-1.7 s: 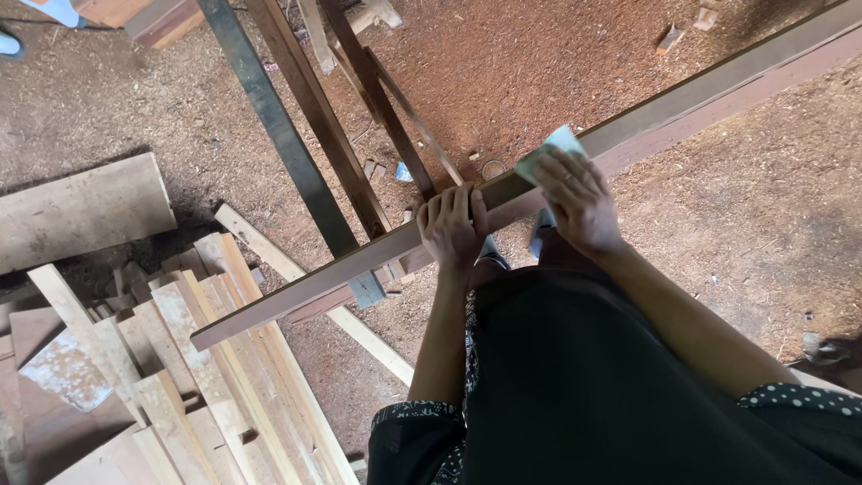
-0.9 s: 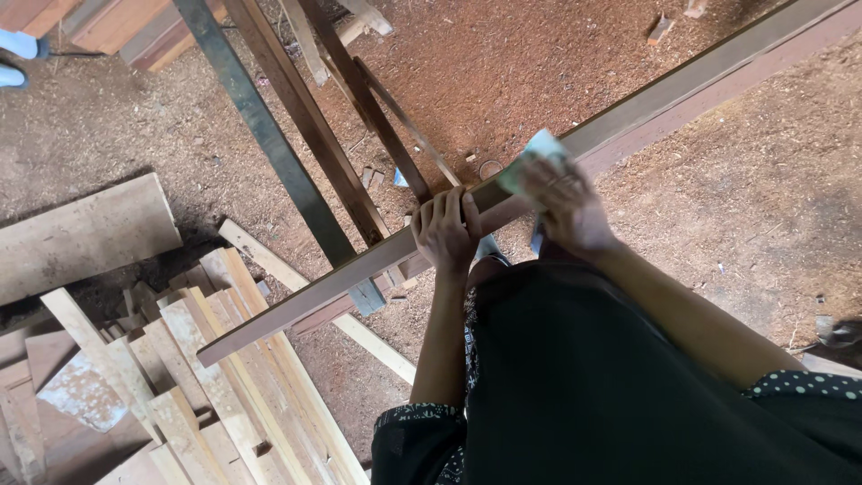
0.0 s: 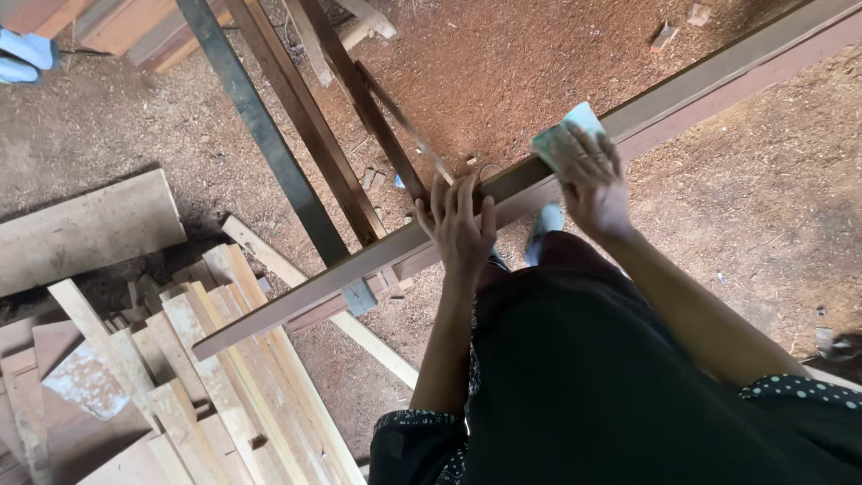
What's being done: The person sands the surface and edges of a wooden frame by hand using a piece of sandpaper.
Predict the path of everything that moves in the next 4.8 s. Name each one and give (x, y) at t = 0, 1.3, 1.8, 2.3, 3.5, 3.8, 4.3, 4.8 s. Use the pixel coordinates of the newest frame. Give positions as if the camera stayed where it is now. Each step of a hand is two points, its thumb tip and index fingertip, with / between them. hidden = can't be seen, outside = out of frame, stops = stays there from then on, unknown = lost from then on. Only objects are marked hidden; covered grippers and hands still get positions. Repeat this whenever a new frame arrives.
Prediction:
green folded sandpaper: (568, 135) (583, 125) (553, 147) (613, 105) (628, 100) (647, 76) (608, 128) (653, 91)
left hand: (488, 199)/(471, 176) (499, 195)/(485, 172) (507, 185)/(491, 171) (521, 170)/(510, 163) (575, 144)/(557, 125) (571, 139)/(559, 131) (552, 139)/(547, 146) (554, 137)/(549, 144)
right hand: (562, 166)/(547, 142) (576, 153)/(558, 136) (556, 182)/(542, 165) (603, 134)/(594, 116) (626, 136)/(612, 107) (634, 100)/(627, 84) (623, 170)/(596, 145) (655, 128)/(641, 100)

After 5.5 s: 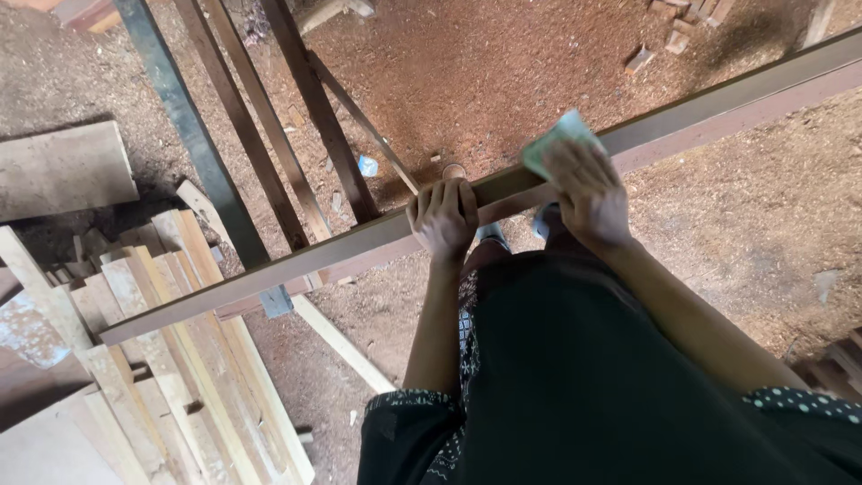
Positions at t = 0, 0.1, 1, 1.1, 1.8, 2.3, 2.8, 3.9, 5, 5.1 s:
green folded sandpaper: (560, 144) (533, 150) (573, 148) (581, 147) (547, 147) (539, 165) (531, 171) (508, 173) (538, 164) (562, 144)
right hand: (554, 178)/(545, 149) (534, 186)/(513, 164) (566, 185)/(546, 169) (567, 177)/(562, 149) (543, 195)/(532, 164) (543, 206)/(528, 186) (534, 210)/(524, 190) (521, 210)/(496, 193) (541, 197)/(538, 186) (559, 171)/(562, 164)

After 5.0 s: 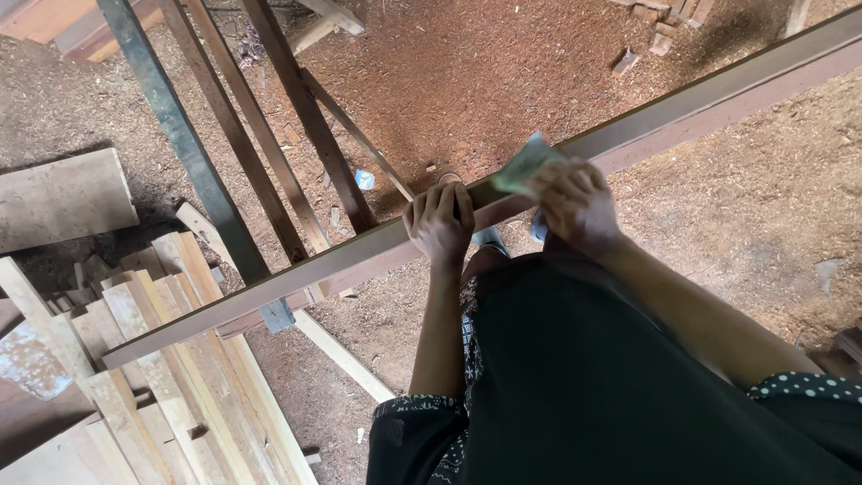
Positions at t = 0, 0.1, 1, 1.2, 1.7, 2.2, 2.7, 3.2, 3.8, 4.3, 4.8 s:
green folded sandpaper: (531, 166) (554, 145) (541, 160) (570, 136) (543, 165) (545, 165) (555, 152) (589, 135) (554, 163) (581, 129) (541, 162)
left hand: (455, 184)/(455, 187) (456, 185)/(455, 188) (458, 184)/(456, 187) (456, 186)/(455, 189) (457, 184)/(457, 185) (456, 183)/(455, 184) (458, 184)/(457, 188) (506, 173)/(495, 163) stops
right hand: (536, 199)/(533, 187) (552, 172)/(554, 165) (538, 193)/(534, 184) (565, 167)/(565, 160) (544, 198)/(539, 189) (548, 198)/(541, 190) (554, 186)/(552, 179) (584, 162)/(586, 147) (558, 194)/(548, 179) (582, 152)/(576, 137) (539, 195)/(525, 168)

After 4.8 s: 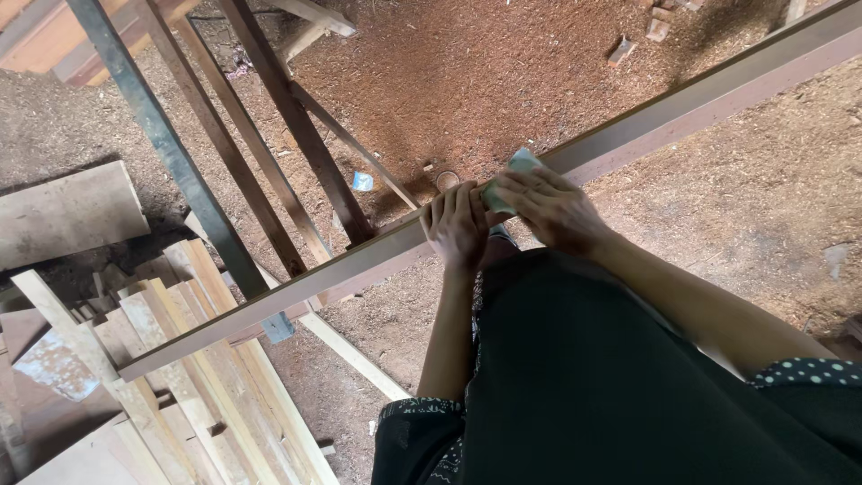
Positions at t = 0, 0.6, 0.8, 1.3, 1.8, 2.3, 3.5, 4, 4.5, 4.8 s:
green folded sandpaper: (513, 181) (549, 150) (570, 140) (521, 168) (545, 152) (525, 162) (575, 145) (536, 175) (576, 158) (564, 159)
right hand: (513, 212)/(498, 187) (527, 171)/(525, 166) (548, 163)/(549, 158) (523, 201)/(502, 182) (538, 169)/(525, 159) (518, 197)/(508, 174) (564, 181)/(556, 159) (530, 215)/(518, 191) (560, 190)/(553, 165) (553, 192)/(542, 166)

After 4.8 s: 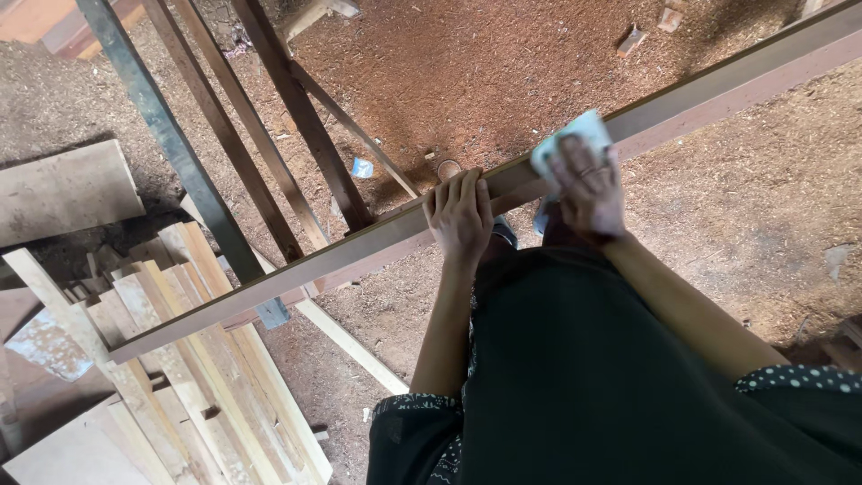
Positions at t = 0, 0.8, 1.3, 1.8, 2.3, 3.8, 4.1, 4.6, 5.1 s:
green folded sandpaper: (571, 148) (593, 121) (628, 117) (664, 78) (629, 114) (670, 83) (680, 82) (631, 113) (693, 72)
left hand: (481, 181)/(477, 170) (506, 180)/(495, 166) (553, 160)/(525, 139) (557, 153)/(532, 125) (567, 154)/(547, 127) stops
right hand: (558, 183)/(548, 154) (581, 155)/(564, 136) (621, 161)/(615, 128) (646, 120)/(638, 91) (638, 159)/(620, 135) (666, 121)/(658, 96) (675, 118)/(661, 102) (647, 154)/(646, 158) (671, 117)/(669, 101)

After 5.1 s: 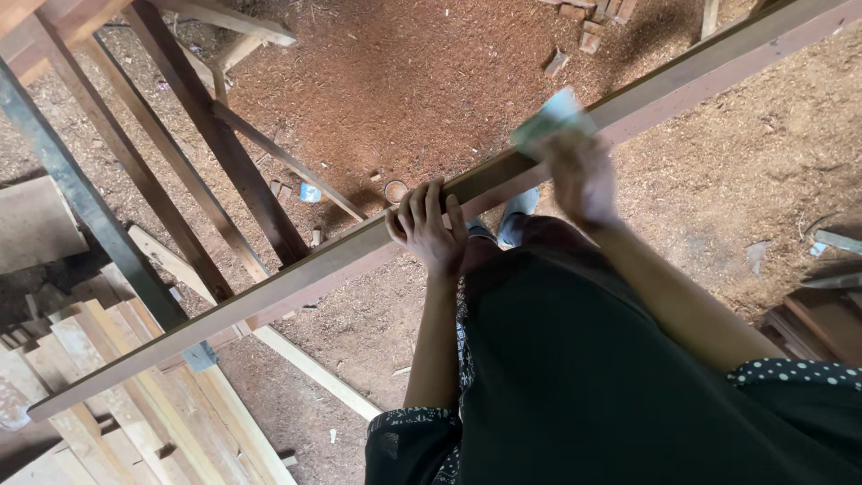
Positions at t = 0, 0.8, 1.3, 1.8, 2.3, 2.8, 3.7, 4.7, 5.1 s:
green folded sandpaper: (554, 124) (562, 102) (558, 122) (512, 153) (589, 114) (534, 148) (579, 107) (563, 109) (595, 95)
left hand: (451, 195)/(436, 180) (446, 196)/(435, 177) (463, 172)/(453, 163) (466, 170)/(460, 167) (465, 179)/(456, 174) (474, 179)/(457, 170) (464, 179)/(459, 173) (480, 185)/(457, 169) (481, 190)/(461, 161)
right hand: (542, 163)/(537, 151) (552, 140)/(545, 133) (551, 128)/(548, 128) (527, 179)/(506, 162) (574, 157)/(559, 134) (533, 177)/(525, 153) (569, 138)/(560, 121) (568, 134)/(560, 123) (584, 110)/(565, 99)

